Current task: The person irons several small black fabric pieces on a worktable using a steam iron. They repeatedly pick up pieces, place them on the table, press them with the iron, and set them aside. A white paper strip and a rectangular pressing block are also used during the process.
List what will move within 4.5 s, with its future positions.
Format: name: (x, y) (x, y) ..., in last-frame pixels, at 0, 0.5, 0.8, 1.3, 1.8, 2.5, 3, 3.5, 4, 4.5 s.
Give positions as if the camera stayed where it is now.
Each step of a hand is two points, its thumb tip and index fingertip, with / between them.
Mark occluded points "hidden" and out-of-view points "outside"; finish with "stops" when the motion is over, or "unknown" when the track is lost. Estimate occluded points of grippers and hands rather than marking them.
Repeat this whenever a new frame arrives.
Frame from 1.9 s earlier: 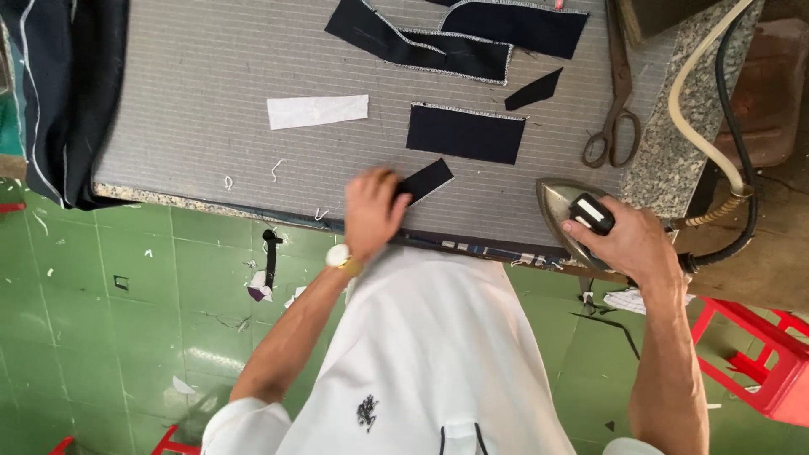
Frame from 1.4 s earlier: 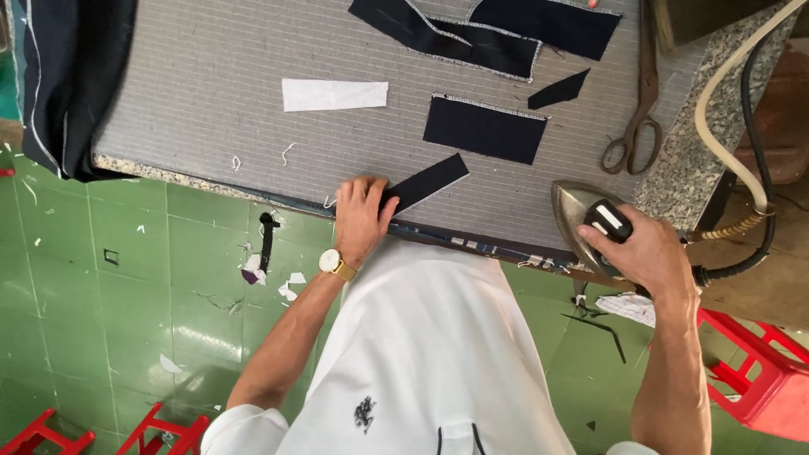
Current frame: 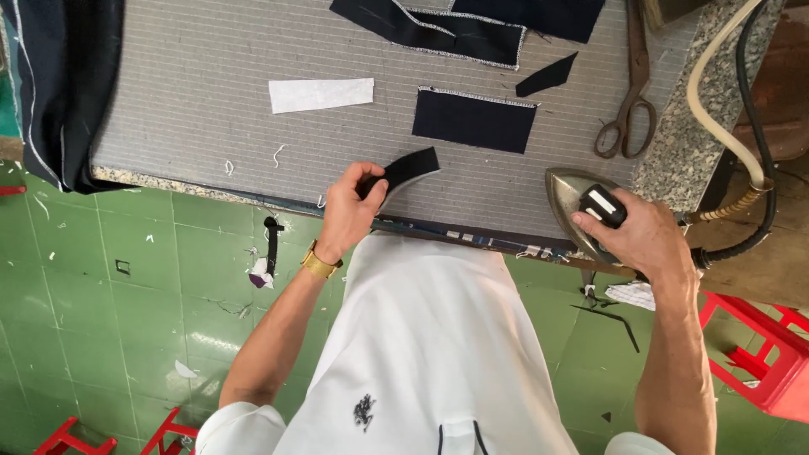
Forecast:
narrow black fabric strip: (398, 172) (452, 143) (471, 168) (458, 171) (440, 179) (442, 179) (482, 185) (458, 182) stops
left hand: (383, 184)/(382, 177) (438, 208)/(465, 188) (459, 216)/(464, 203) (458, 220)/(465, 187) (475, 215)/(471, 199) (467, 201)/(472, 205) (498, 204)/(497, 194) (404, 193)/(400, 183) (438, 227)/(445, 195) (340, 124)/(329, 98)

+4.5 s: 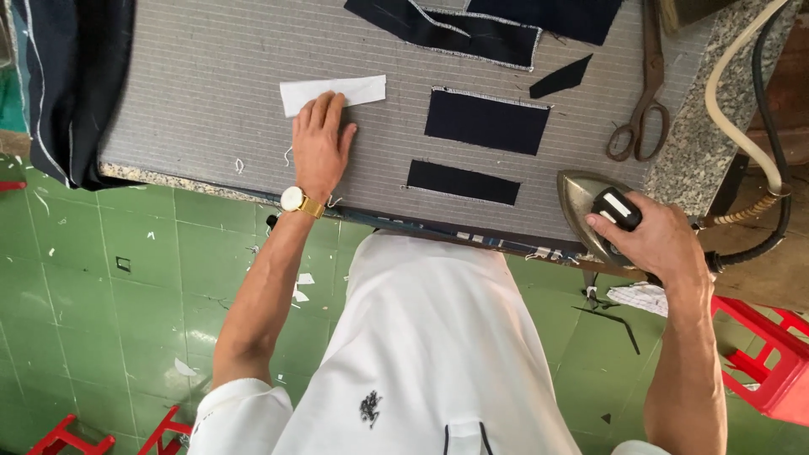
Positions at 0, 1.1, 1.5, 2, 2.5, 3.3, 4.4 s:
white paper strip: (332, 94) (442, 178) (460, 183) (459, 179) (463, 183) stops
left hand: (352, 122)/(342, 96) (435, 170)/(442, 168) (486, 181)/(484, 172) (477, 223)/(474, 188) (487, 231)/(480, 192) (480, 227)/(474, 188) (450, 113)/(442, 111)

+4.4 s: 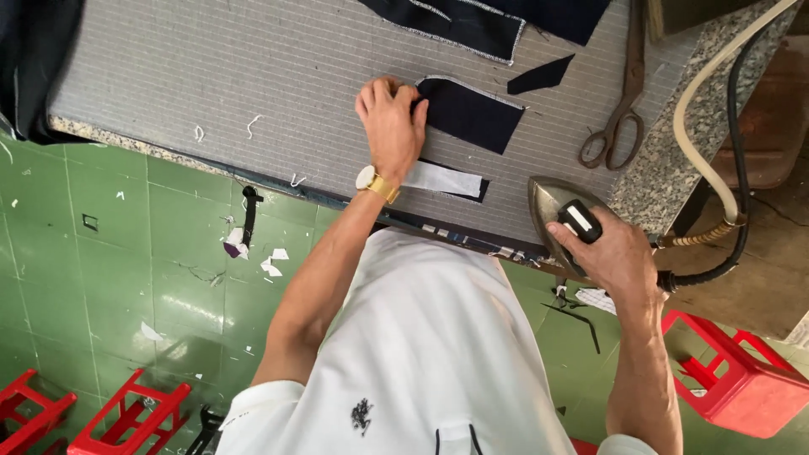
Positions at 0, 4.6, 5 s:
steam iron: (568, 225) (576, 212) (592, 183)
wide black fabric rectangle: (465, 112) (425, 91) (425, 91)
left hand: (424, 102)/(416, 99) outside outside
right hand: (551, 226)/(585, 235) (576, 192)/(626, 193) (581, 185)/(618, 179)

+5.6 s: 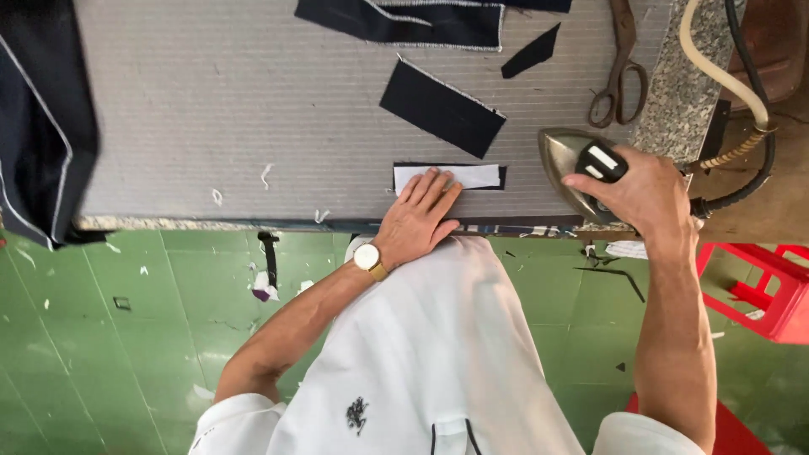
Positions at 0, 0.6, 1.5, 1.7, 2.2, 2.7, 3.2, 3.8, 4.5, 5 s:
steam iron: (584, 169) (558, 178) (557, 177) (557, 176) (558, 177) (557, 177) (559, 177) (516, 188) (510, 187) (499, 183)
white paper strip: (447, 178) (422, 167) (423, 165) (423, 165) (424, 165) (423, 165) (422, 164) (420, 164) (417, 164) (410, 166)
left hand: (460, 222)/(459, 186) (454, 216)/(445, 173) (453, 215)/(445, 172) (453, 214)/(445, 171) (453, 214)/(445, 172) (453, 213)/(446, 171) (452, 212)/(445, 171) (452, 211)/(448, 170) (451, 214)/(447, 171) (418, 210)/(405, 167)
right hand: (568, 178)/(602, 175) (537, 193)/(580, 190) (540, 189)/(577, 185) (540, 188)/(579, 187) (542, 189)/(579, 189) (542, 187)/(579, 184) (542, 188)/(578, 180) (501, 204)/(534, 184) (486, 198)/(520, 191) (474, 195)/(507, 189)

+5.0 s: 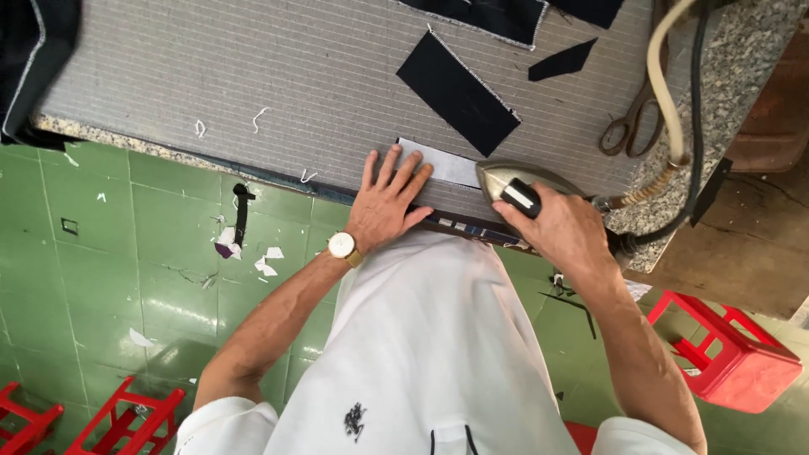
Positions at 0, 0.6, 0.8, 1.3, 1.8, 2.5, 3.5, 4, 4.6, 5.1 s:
steam iron: (526, 197) (501, 189) (502, 189) (520, 198) (468, 181) (375, 160) (537, 221) (542, 220) (468, 186) (365, 149)
rectangular pressing block: hidden hidden hidden hidden hidden hidden outside (725, 37) (225, 14) (231, 2)
left hand: (436, 210)/(431, 164) (424, 206)/(416, 160) (422, 205)/(414, 159) (415, 206)/(410, 158) (398, 205)/(403, 158) (297, 28)/outside (706, 14)/outside (648, 97)/(664, 36) (230, 84)/(193, 36) (247, 51)/(203, 2)
right hand: (500, 204)/(531, 204) (474, 197)/(504, 194) (477, 197)/(507, 196) (495, 205)/(525, 209) (436, 188)/(467, 191) (311, 173)/(346, 168) (481, 226)/(513, 235) (496, 221)/(521, 227) (416, 197)/(450, 202) (297, 151)/(331, 155)

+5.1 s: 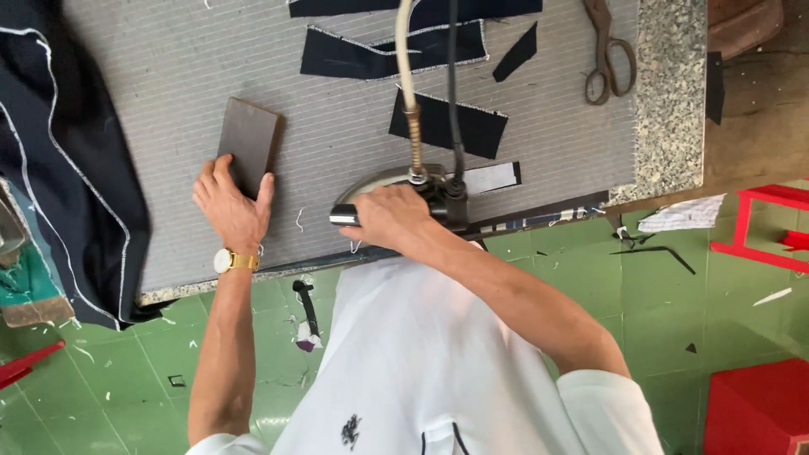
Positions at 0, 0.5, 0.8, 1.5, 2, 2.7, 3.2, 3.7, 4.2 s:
steam iron: (392, 202) (526, 178) (504, 181) (459, 192) (592, 169) (607, 152) (604, 147) stops
rectangular pressing block: (248, 147) (249, 149) (248, 150) (246, 149) (463, 193) (346, 179) (233, 167) stops
tapered black fabric piece: (354, 56) (354, 56) (354, 56) (354, 56) (354, 56) (354, 56) (354, 56) (341, 20) outside
left hand: (272, 174)/(229, 157) (271, 175)/(229, 159) (271, 175)/(228, 158) (277, 181)/(230, 160) (465, 218)/(470, 181) (364, 205)/(345, 179) (334, 93)/(323, 64) (317, 13)/(318, 6) (387, 54)/(381, 29)
right hand: (341, 230)/(367, 220) (498, 202)/(530, 200) (472, 205)/(503, 195) (418, 221)/(443, 211) (569, 182)/(599, 187) (582, 160)/(618, 166) (576, 149)/(629, 163) stops

